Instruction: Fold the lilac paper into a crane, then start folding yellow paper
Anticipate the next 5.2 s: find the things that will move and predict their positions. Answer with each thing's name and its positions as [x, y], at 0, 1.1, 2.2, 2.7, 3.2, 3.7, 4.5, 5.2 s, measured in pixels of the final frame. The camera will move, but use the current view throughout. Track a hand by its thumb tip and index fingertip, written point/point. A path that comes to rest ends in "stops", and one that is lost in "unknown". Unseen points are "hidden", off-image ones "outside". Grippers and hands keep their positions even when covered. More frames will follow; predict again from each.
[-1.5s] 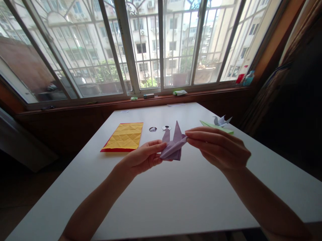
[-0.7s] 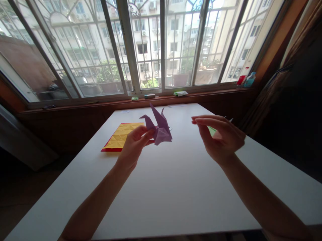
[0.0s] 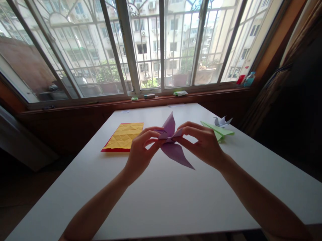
lilac paper crane: [170, 139] [168, 135] [167, 136] [165, 133] [166, 136] [166, 136] [167, 137] [167, 134]
left hand: [165, 139]/[166, 139] [163, 135]/[163, 132] [166, 137]/[163, 136] [156, 130]/[155, 131] [161, 132]/[160, 133] [162, 132]/[161, 133] [162, 133]/[162, 134] [159, 131]/[159, 131]
right hand: [175, 137]/[176, 140] [177, 133]/[174, 134] [176, 134]/[174, 136] [174, 133]/[175, 132] [175, 136]/[173, 135] [178, 137]/[167, 136] [180, 138]/[166, 137] [176, 133]/[177, 128]

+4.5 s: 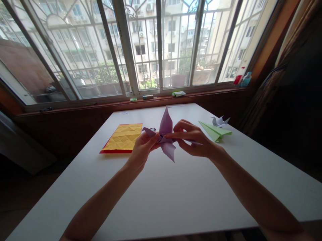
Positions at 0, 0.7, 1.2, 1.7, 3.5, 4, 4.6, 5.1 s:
lilac paper crane: [166, 137] [165, 134] [165, 132] [200, 109] [234, 131] stops
yellow paper sheet: [123, 137] [123, 137] [123, 137] [123, 137] [122, 138] [138, 134] [159, 129] [163, 150]
left hand: [160, 133]/[160, 135] [157, 131]/[157, 131] [159, 133]/[158, 132] [147, 123]/[149, 123] [139, 141]/[137, 138] unknown
right hand: [178, 138]/[164, 137] [174, 133]/[175, 128] [173, 133]/[174, 130] [207, 109]/[209, 107] [189, 128]/[190, 124] unknown

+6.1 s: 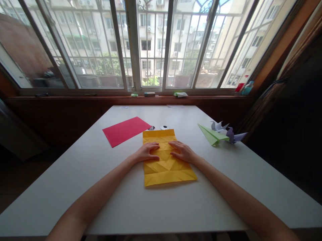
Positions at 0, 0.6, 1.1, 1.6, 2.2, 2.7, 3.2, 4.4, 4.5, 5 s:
yellow paper sheet: [165, 156] [164, 155] [164, 156] [164, 164] [162, 146] [159, 148] [159, 158] [163, 175] [164, 172] [164, 167]
right hand: [172, 153]/[168, 144] [170, 154]/[167, 146] [177, 150]/[172, 151] [188, 166]/[175, 160] [176, 150]/[176, 153] [172, 150]/[175, 142] [174, 155]/[171, 140] [170, 155]/[169, 153] [171, 153]/[171, 150] [174, 150]/[174, 147]

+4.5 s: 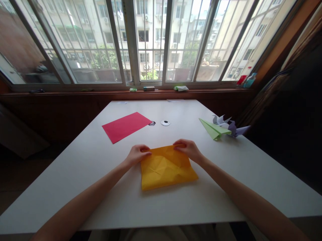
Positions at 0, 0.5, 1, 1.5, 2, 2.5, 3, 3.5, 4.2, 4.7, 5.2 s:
yellow paper sheet: [166, 167] [167, 162] [166, 161] [166, 159] [176, 168] [180, 170] [182, 173] [182, 173] [164, 161] stops
left hand: [153, 153]/[151, 151] [151, 147]/[149, 142] [149, 145]/[148, 142] [149, 145]/[148, 142] [148, 144]/[146, 136] [149, 147]/[149, 139] [148, 145]/[149, 141] [148, 144]/[149, 141] [147, 150]/[154, 150] [156, 155]/[155, 153] [166, 171]/[163, 158]
right hand: [174, 148]/[173, 146] [176, 145]/[177, 142] [177, 143]/[178, 141] [180, 141]/[182, 140] [198, 138]/[201, 135] [207, 137]/[211, 134] [207, 137]/[212, 134] [206, 137]/[211, 134] [177, 146]/[175, 148] [169, 151]/[173, 149] [164, 167]/[166, 157]

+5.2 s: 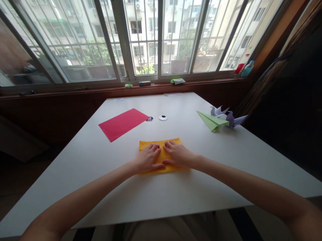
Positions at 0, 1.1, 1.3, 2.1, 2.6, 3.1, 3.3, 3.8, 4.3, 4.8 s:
yellow paper sheet: [162, 155] [161, 153] [162, 155] [157, 179] [161, 170] [164, 171] [167, 178] [169, 176] [163, 178] [163, 181]
left hand: [165, 165]/[162, 153] [163, 179]/[168, 163] [159, 182]/[164, 165] [161, 170]/[163, 164] [162, 169]/[161, 153] [151, 170]/[147, 153] [153, 179]/[152, 160] [166, 182]/[166, 164] [166, 181]/[164, 162] [163, 175]/[165, 160]
right hand: [163, 161]/[164, 151] [165, 167]/[164, 152] [172, 166]/[167, 153] [170, 174]/[170, 175] [161, 170]/[161, 154] [177, 172]/[175, 153] [182, 169]/[177, 152] [177, 157]/[176, 156] [175, 180]/[168, 177] [176, 182]/[167, 178]

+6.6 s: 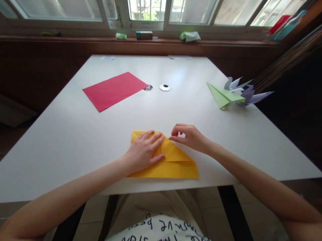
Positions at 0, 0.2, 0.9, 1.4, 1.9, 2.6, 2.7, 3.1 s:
left hand: [165, 156]/[165, 138] [164, 155]/[166, 139] [164, 155]/[166, 140] [154, 142]/[154, 127] [147, 135]/[145, 127] [151, 141]/[158, 135] [150, 139]/[156, 138] [147, 132]/[148, 138]
right hand: [170, 139]/[173, 140] [166, 139]/[172, 135] [186, 158]/[187, 150] [167, 151]/[163, 149] [167, 151]/[160, 148] [167, 149]/[159, 145] stops

